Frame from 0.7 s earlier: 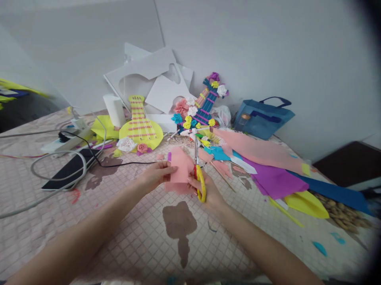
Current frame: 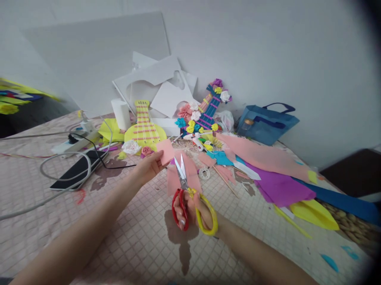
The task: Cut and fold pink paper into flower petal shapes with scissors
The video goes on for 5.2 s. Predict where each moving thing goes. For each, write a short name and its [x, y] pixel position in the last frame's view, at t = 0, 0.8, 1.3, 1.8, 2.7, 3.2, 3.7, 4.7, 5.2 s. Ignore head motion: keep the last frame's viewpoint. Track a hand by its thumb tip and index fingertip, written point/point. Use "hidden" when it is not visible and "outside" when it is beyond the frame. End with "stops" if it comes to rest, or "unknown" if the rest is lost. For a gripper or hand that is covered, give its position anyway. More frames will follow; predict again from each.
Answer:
stack of pink paper squares: [166, 151] [170, 154] [170, 154] [170, 153] [169, 153] [171, 155] [171, 155] [175, 158] [175, 159]
left hand: [164, 153]/[164, 151] [167, 156]/[167, 154] [168, 156]/[168, 155] [167, 156]/[168, 154] [166, 155]/[166, 154] [170, 158]/[170, 157] [170, 159]/[170, 158] [173, 162]/[173, 161] [173, 162]/[172, 161]

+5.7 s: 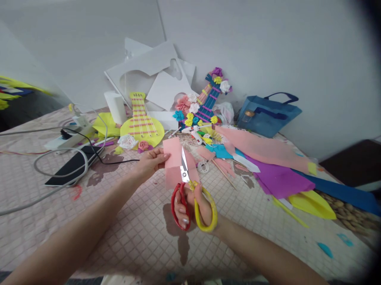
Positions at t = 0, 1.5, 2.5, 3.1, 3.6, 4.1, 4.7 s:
scissors with red and yellow handles: [186, 181] [190, 178] [192, 175] [197, 170] [224, 164] [225, 166] [226, 167]
stack of pink paper squares: [173, 153] [178, 159] [180, 162] [178, 163] [160, 159] stops
left hand: [170, 156]/[169, 156] [174, 162]/[174, 161] [175, 164]/[175, 165] [174, 162]/[172, 163] [159, 154]/[156, 150] [173, 169]/[177, 162] [177, 165]/[176, 165]
right hand: [201, 183]/[181, 201] [204, 180]/[184, 197] [204, 177]/[187, 194] [206, 170]/[192, 185] [220, 164]/[227, 165] [223, 167]/[228, 163] [196, 176]/[194, 165]

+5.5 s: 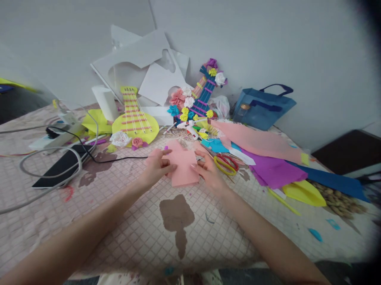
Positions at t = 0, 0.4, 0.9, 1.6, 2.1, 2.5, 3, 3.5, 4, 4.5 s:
single pink paper square: [184, 168] [184, 167] [186, 164] [183, 169] [184, 181] [186, 173] [186, 179] stops
left hand: [178, 166]/[174, 153] [176, 165]/[172, 148] [179, 166]/[177, 167] [173, 161]/[175, 162] [180, 172]/[180, 160] [186, 173]/[183, 166] [184, 180]/[179, 181] [183, 177]/[179, 181] [182, 179]/[176, 179] [180, 174]/[176, 178]
right hand: [192, 165]/[195, 154] [192, 165]/[193, 157] [193, 166]/[195, 165] [197, 166]/[194, 165] [191, 168]/[186, 170] [188, 171]/[189, 170] [189, 171]/[190, 173] [190, 171]/[193, 175] [192, 168]/[193, 173] [193, 168]/[195, 172]

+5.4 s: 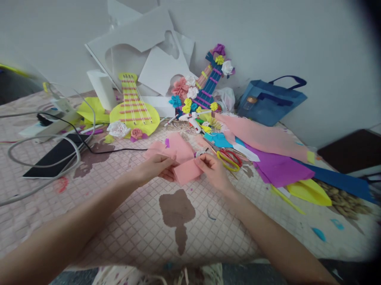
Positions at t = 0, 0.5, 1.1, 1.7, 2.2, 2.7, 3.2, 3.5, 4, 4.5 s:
single pink paper square: [187, 172] [187, 172] [186, 174] [181, 184] [180, 184] stops
left hand: [180, 157]/[181, 170] [184, 174]/[177, 178] [180, 173]/[177, 178] [167, 182]/[169, 183] [166, 181]/[168, 181] [167, 180]/[167, 178] [169, 178]/[168, 181] [177, 181]/[168, 180] [173, 191]/[170, 180] [184, 188]/[170, 180]
right hand: [197, 160]/[199, 166] [196, 161]/[197, 167] [194, 163]/[197, 169] [191, 179]/[195, 184] [190, 179]/[193, 183] [190, 179]/[191, 176] [190, 179]/[189, 180] [186, 180]/[189, 179] [182, 190]/[188, 179] [183, 191]/[188, 180]

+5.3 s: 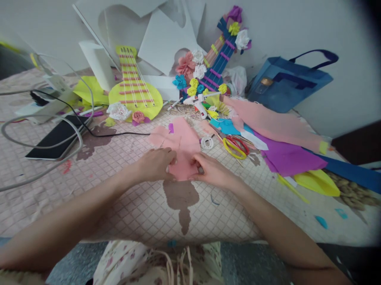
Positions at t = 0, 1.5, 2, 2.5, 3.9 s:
single pink paper square: [183, 169] [187, 158] [189, 160] [191, 155] [192, 155]
left hand: [174, 178]/[173, 165] [186, 162]/[181, 161] [187, 156]/[181, 161] [186, 150]/[181, 153] [188, 151]/[184, 154]
right hand: [191, 179]/[193, 167] [194, 163]/[203, 164] [198, 153]/[202, 159] [204, 148]/[205, 153] [204, 147]/[204, 152]

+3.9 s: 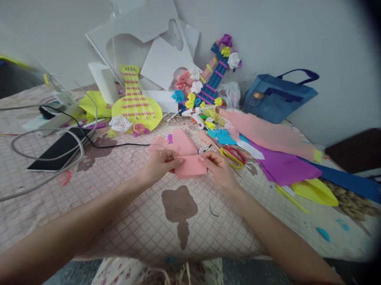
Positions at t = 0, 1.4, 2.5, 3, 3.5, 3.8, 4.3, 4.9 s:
single pink paper square: [190, 165] [185, 172] [183, 164] [183, 163] [184, 160] [185, 162] [185, 161] [179, 158]
left hand: [186, 161]/[183, 164] [185, 164]/[180, 170] [183, 156]/[182, 161] [183, 155]/[181, 162] [183, 154]/[178, 160] [185, 156]/[181, 161] [183, 155]/[181, 161] [180, 151]/[173, 156]
right hand: [202, 158]/[202, 162] [191, 173]/[191, 163] [186, 168]/[187, 173] [182, 172]/[184, 177] [181, 175]/[187, 175] [199, 155]/[199, 162] [190, 162]/[190, 161] [200, 159]/[203, 162]

